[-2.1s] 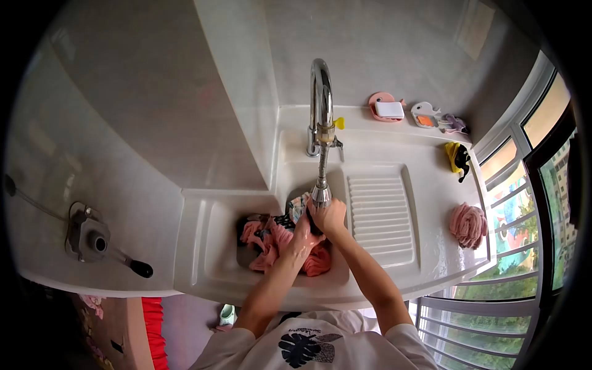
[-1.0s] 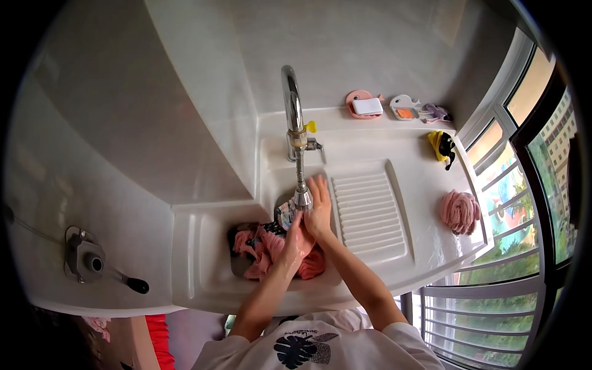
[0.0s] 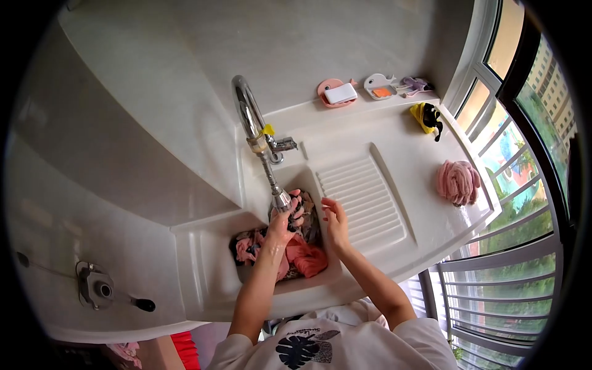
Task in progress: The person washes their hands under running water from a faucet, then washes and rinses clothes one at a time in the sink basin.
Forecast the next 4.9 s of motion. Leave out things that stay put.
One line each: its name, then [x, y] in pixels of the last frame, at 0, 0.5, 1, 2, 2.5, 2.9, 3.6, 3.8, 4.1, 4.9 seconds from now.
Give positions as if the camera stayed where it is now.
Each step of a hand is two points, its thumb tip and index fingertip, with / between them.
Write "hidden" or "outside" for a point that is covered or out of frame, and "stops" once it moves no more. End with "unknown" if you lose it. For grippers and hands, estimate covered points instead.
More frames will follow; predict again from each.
small black cloth: [293, 220] [294, 220] [269, 221] [302, 214] [367, 199] [439, 195] [440, 201] stops
dusty pink cloth with white lining: hidden hidden hidden hidden hidden hidden hidden hidden [324, 239] [296, 224]
multicolored floral garment: [304, 213] [304, 213] [304, 213] [304, 213] [304, 213] [304, 213] [304, 213] [304, 213] [296, 215] [244, 241]
light pink garment: [252, 249] [252, 249] [252, 249] [252, 249] [252, 249] [262, 259] [244, 257] [231, 251] [221, 257] [221, 257]
black garment with white dots: [252, 235] [252, 235] [252, 235] [252, 235] [252, 235] [252, 235] [252, 235] [252, 235] [252, 235] [232, 232]
left hand: [294, 200]/[296, 192] [287, 192]/[293, 209] [275, 201]/[287, 188] [297, 199]/[296, 212] [339, 224]/[341, 207] [248, 242]/[249, 240] [269, 270]/[266, 267] [277, 273]/[277, 266] [293, 232]/[277, 205] [226, 256]/[224, 250]
right hand: [329, 210]/[328, 196] [315, 208]/[313, 196] [271, 233]/[273, 207] [309, 221]/[311, 206] [374, 207]/[379, 191] [437, 199]/[450, 180] [270, 269]/[260, 252] [277, 267]/[269, 256] [322, 236]/[319, 234] [298, 210]/[296, 207]

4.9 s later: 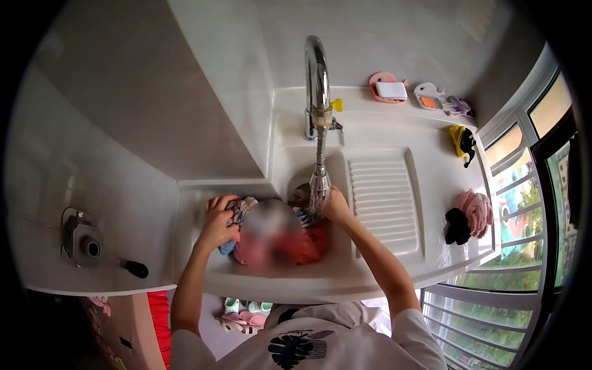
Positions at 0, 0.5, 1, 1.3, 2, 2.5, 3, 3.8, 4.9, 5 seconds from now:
dusty pink cloth with white lining: [317, 209] [304, 192] [314, 213] [316, 204] [313, 221] [305, 206] [313, 202] [316, 183] [306, 209] [304, 209]
multicolored floral garment: [259, 214] [273, 221] [276, 223] [278, 236] [253, 231] stops
black garment with white dots: [251, 207] [241, 204] [229, 206] stops
left hand: [237, 226]/[236, 220] [296, 228]/[288, 213] [305, 244]/[308, 226] [260, 249]/[255, 239] [300, 216]/[303, 211] [288, 199]/[295, 200] [303, 198]/[307, 194] [308, 202]/[306, 194] [297, 214]/[296, 211] [299, 213]/[297, 209]
right hand: [324, 194]/[322, 191] [302, 201]/[301, 193] [318, 213]/[321, 212] [316, 199]/[318, 197] [313, 224]/[314, 223] [324, 207]/[326, 202] [327, 190]/[318, 192] [315, 175]/[318, 170] [317, 197]/[316, 194] [313, 208]/[316, 204]

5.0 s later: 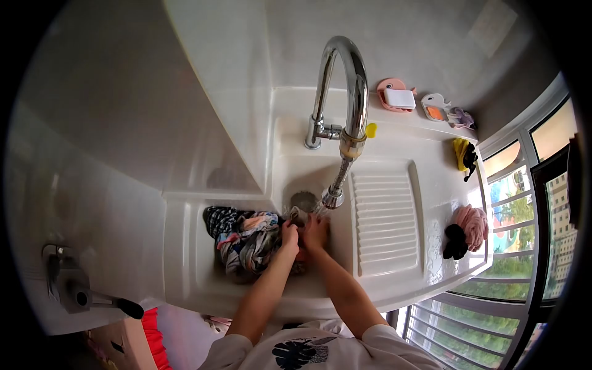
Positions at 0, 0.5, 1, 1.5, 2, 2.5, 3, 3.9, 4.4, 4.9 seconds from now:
dusty pink cloth with white lining: [300, 220] [298, 219] [307, 214] [316, 208] [302, 217] [298, 221] [298, 219] [300, 218] [309, 205] [308, 205]
left hand: [295, 224]/[292, 219] [292, 225]/[290, 218] [288, 204]/[309, 200] [312, 196]/[322, 199] [291, 211]/[300, 209] [287, 215]/[288, 211] [285, 212]/[294, 210] [287, 218]/[292, 217] [300, 196]/[315, 193] [320, 195]/[324, 198]
right hand: [310, 219]/[314, 215] [299, 220]/[303, 215] [323, 206]/[318, 199] [308, 206]/[315, 199] [302, 202]/[306, 203] [308, 224]/[310, 221] [303, 213]/[300, 208] [307, 219]/[306, 215] [313, 201]/[318, 197] [303, 212]/[311, 210]

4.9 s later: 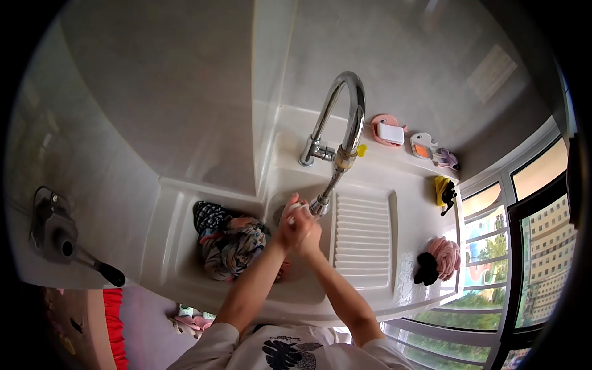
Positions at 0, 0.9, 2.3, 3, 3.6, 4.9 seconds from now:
dusty pink cloth with white lining: [295, 213] [297, 213] [310, 224] [307, 221] [305, 218] [312, 224]
left hand: [306, 206]/[310, 209] [280, 211]/[297, 212] [305, 216]/[322, 223] [300, 197]/[313, 205] [303, 203]/[310, 213] [307, 206]/[317, 213]
right hand: [289, 218]/[297, 218] [303, 205]/[305, 203] [302, 190]/[308, 195] [296, 214]/[301, 212] [306, 213]/[306, 215] [308, 203]/[316, 198]

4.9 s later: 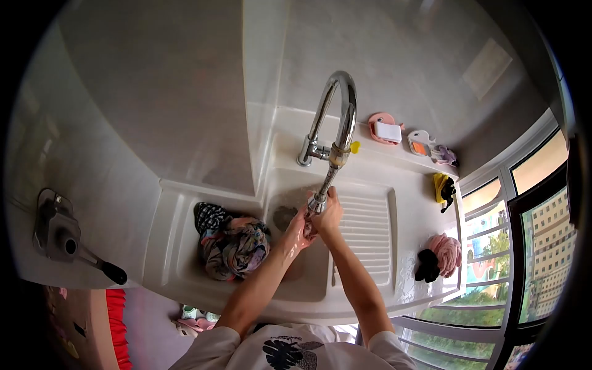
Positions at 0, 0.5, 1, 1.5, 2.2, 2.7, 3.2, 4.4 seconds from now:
dusty pink cloth with white lining: [311, 222] [307, 217] [304, 213] [308, 217] [308, 220] [308, 218] [304, 224] [295, 220]
left hand: [305, 204]/[316, 211] [303, 206]/[313, 208] [287, 207]/[303, 209] [307, 196]/[317, 202] [307, 205]/[314, 213] [282, 210]/[286, 210] [306, 213]/[315, 209] [300, 215]/[300, 208]
right hand: [306, 202]/[314, 197] [293, 216]/[295, 213] [314, 196]/[318, 192] [302, 207]/[308, 207] [301, 210]/[305, 206] [328, 200]/[330, 192] [333, 204]/[331, 199] [301, 223]/[309, 222]

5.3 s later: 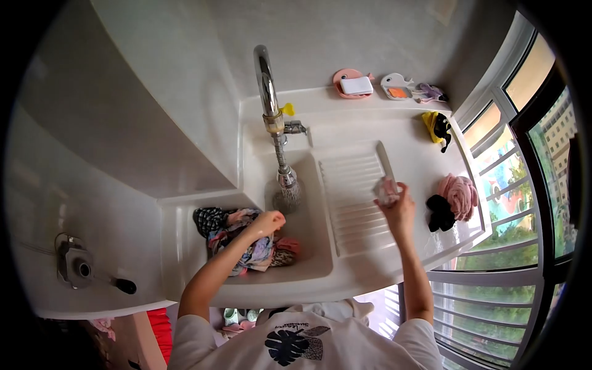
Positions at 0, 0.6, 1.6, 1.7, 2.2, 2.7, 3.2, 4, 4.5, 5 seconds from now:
dusty pink cloth with white lining: [387, 191] [423, 191] stops
coral pink cloth: [288, 246] [284, 226] [275, 215] [275, 213] [285, 200] [274, 200] [287, 202] [281, 196] [277, 189] [289, 203]
left hand: [284, 222]/[284, 219] [285, 216]/[291, 221] [267, 214]/[269, 209] [269, 215]/[270, 210] [280, 207]/[282, 205] [261, 194]/[270, 190] [282, 181]/[293, 185] [265, 174]/[270, 185] [275, 184]/[288, 181] [289, 179]/[302, 180]
right hand: [377, 204]/[397, 186] [353, 210]/[351, 201] [279, 232]/[282, 223] [274, 231]/[273, 221] [279, 203]/[278, 207] [294, 190]/[290, 186] [275, 189]/[282, 182] [301, 176]/[299, 180] [265, 206]/[267, 200] [288, 180]/[295, 177]

